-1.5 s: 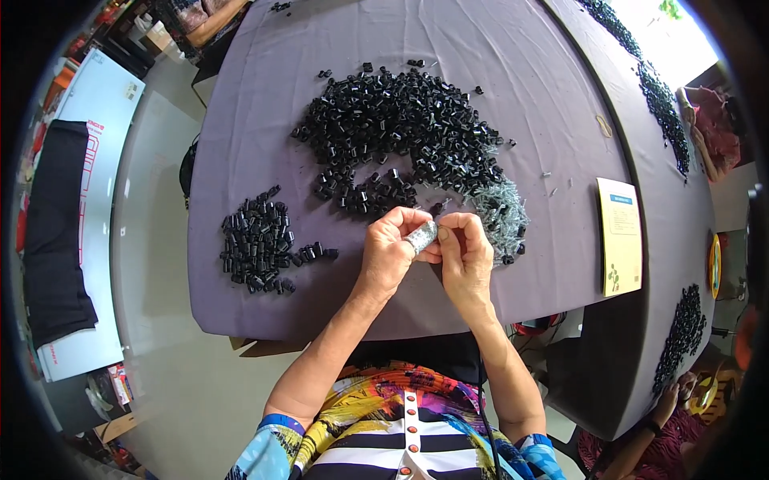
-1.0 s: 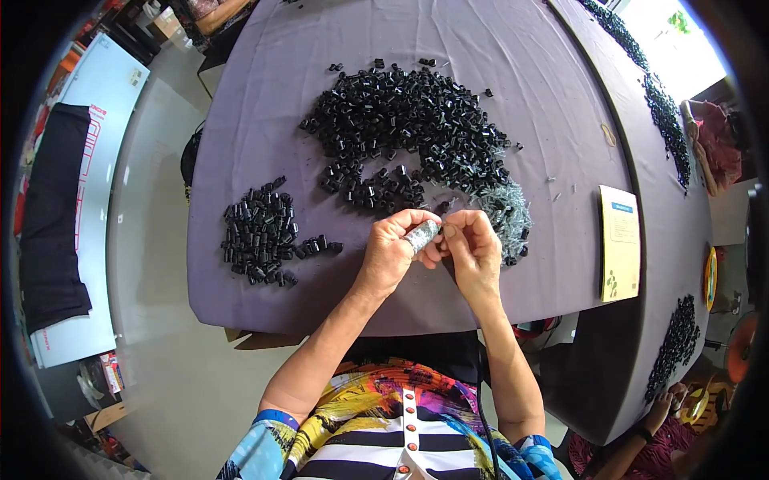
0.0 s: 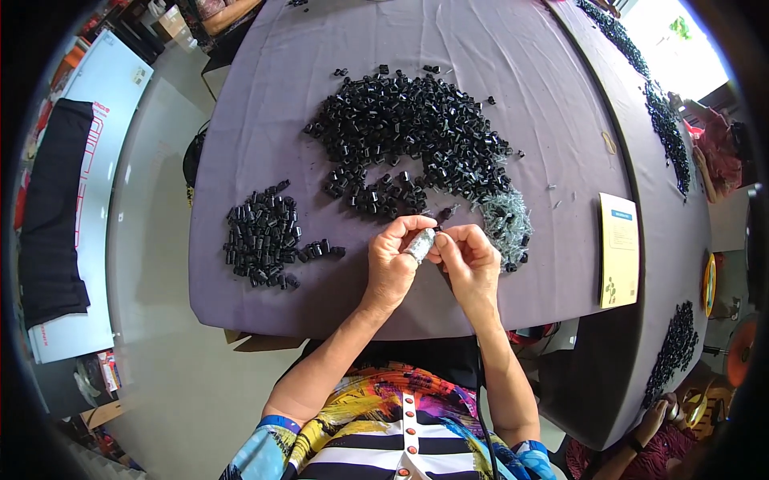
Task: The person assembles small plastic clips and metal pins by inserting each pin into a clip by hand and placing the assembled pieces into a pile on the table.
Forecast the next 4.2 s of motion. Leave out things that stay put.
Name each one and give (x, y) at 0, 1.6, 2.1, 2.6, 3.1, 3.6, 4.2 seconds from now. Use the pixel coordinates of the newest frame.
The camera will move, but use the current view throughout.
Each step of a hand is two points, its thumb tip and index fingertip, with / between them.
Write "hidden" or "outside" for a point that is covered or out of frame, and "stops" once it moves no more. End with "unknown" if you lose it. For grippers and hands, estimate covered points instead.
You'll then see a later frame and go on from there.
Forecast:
left hand: (426, 240)/(435, 223) (444, 235)/(449, 228) (446, 235)/(450, 228) stops
right hand: (437, 238)/(442, 239) (474, 239)/(472, 231) (470, 226)/(466, 223) stops

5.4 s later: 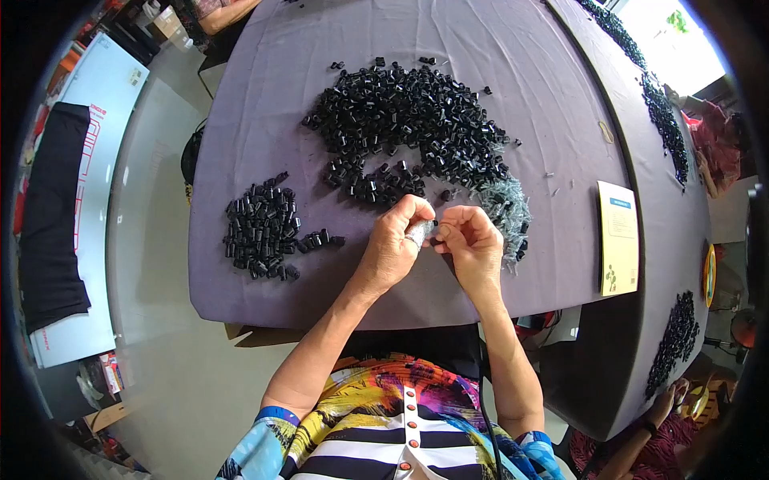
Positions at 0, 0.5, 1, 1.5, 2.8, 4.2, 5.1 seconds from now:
small black plastic clip: hidden hidden (435, 237) (415, 227) (417, 222) (417, 239) hidden
left hand: (423, 224)/(430, 217) (425, 225)/(433, 219) (427, 239)/(433, 228) (408, 230)/(415, 222) (409, 231)/(415, 217) (409, 244)/(410, 244) (413, 241)/(416, 244)
right hand: (442, 225)/(444, 215) (444, 226)/(447, 216) (438, 242)/(440, 236) (433, 228)/(434, 218) (426, 221)/(422, 208) (424, 252)/(420, 233) (427, 249)/(422, 240)

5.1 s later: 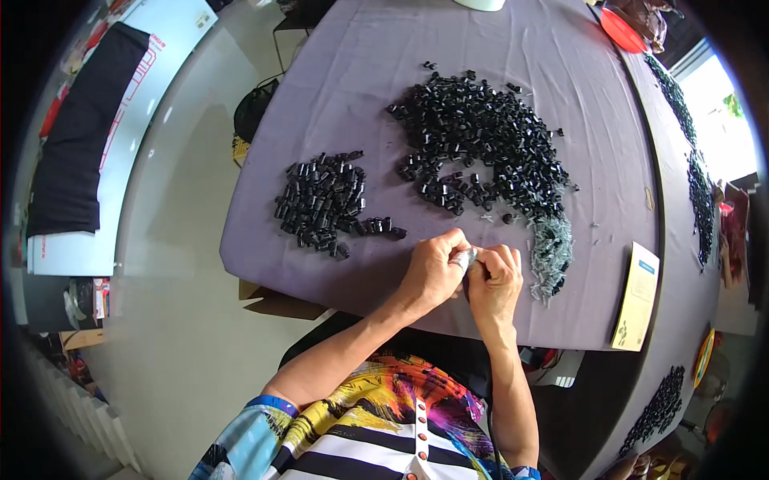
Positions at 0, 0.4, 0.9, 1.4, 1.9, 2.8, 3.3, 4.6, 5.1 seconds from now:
left hand: (463, 252)/(465, 255) (396, 263)/(403, 248) (360, 245)/(362, 230) (394, 243)/(400, 236) (415, 198)/(417, 186) (436, 201)/(440, 191) (497, 231)/(511, 220) (450, 184)/(457, 177) (456, 188)/(459, 179)
right hand: (474, 262)/(473, 253) (416, 245)/(415, 232) (359, 208)/(364, 181) (511, 237)/(511, 233) (517, 223)/(514, 215) (525, 229)/(521, 221) (520, 228)/(514, 225) (511, 269)/(510, 262) (501, 268)/(501, 263)

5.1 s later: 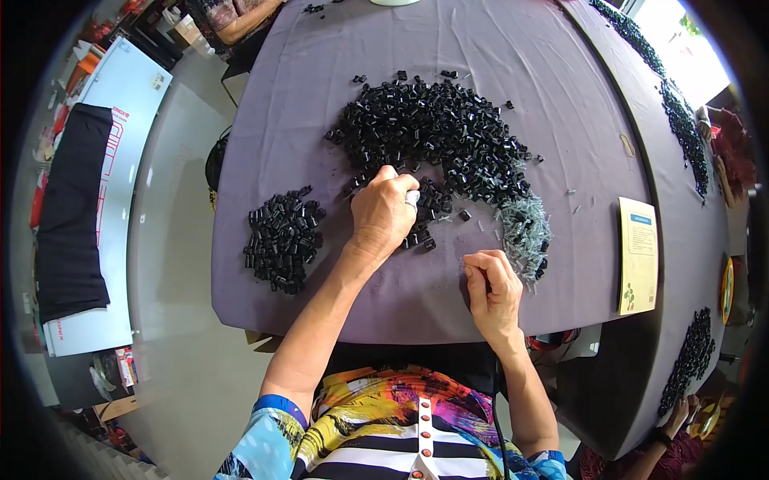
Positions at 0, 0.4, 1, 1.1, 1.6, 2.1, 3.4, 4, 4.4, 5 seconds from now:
left hand: (411, 195)/(413, 185) (372, 190)/(375, 179) (389, 191)/(389, 182) (397, 191)/(393, 183) (441, 257)/(449, 256) (445, 279)/(457, 259) (431, 256)/(438, 246) (436, 261)/(441, 255) (434, 263)/(438, 253) (426, 254)/(430, 244)
right hand: (472, 266)/(471, 261) (475, 265)/(472, 258) (473, 265)/(471, 256) (472, 263)/(471, 258) (469, 266)/(469, 258) (451, 253)/(452, 245) (452, 254)/(455, 247) (456, 265)/(455, 257) (456, 258)/(457, 246) (472, 226)/(471, 213)

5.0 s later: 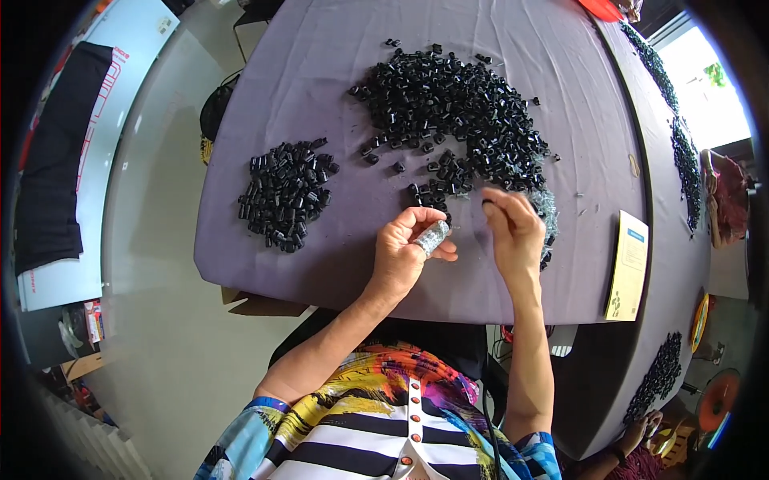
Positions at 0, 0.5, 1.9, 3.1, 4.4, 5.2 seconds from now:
small black plastic clip: (487, 203) (467, 232) hidden hidden hidden hidden
left hand: (438, 228)/(444, 218) (443, 231)/(447, 221) (447, 248)/(453, 247) (448, 264)/(453, 251) (413, 159)/(423, 149) (411, 164)/(410, 155)
right hand: (487, 207)/(488, 194) (464, 235)/(465, 224) (463, 256)/(461, 240) (478, 247)/(475, 236) (487, 225)/(490, 220) (485, 226)/(489, 225)

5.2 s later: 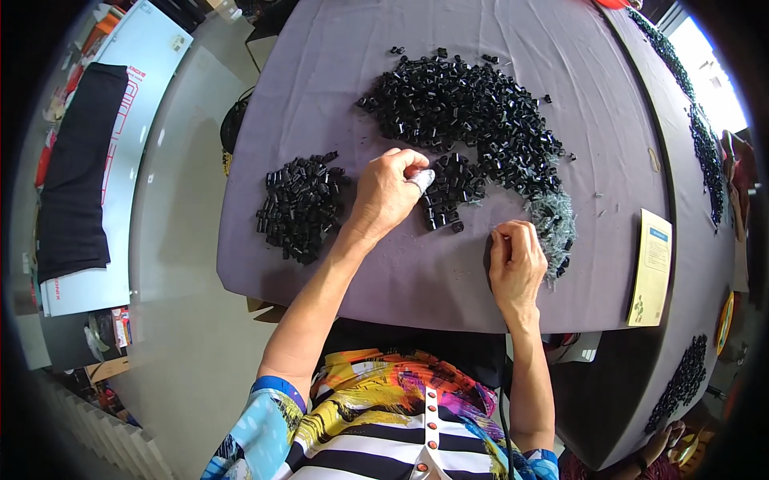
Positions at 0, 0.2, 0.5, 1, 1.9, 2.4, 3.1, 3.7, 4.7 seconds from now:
left hand: (425, 173)/(423, 164) (427, 164)/(427, 156) (405, 142)/(408, 134) (422, 157)/(426, 150) (418, 149)/(426, 137) (409, 137)/(416, 129) (415, 134)/(419, 126) (394, 146)/(397, 136) (424, 170)/(438, 164)

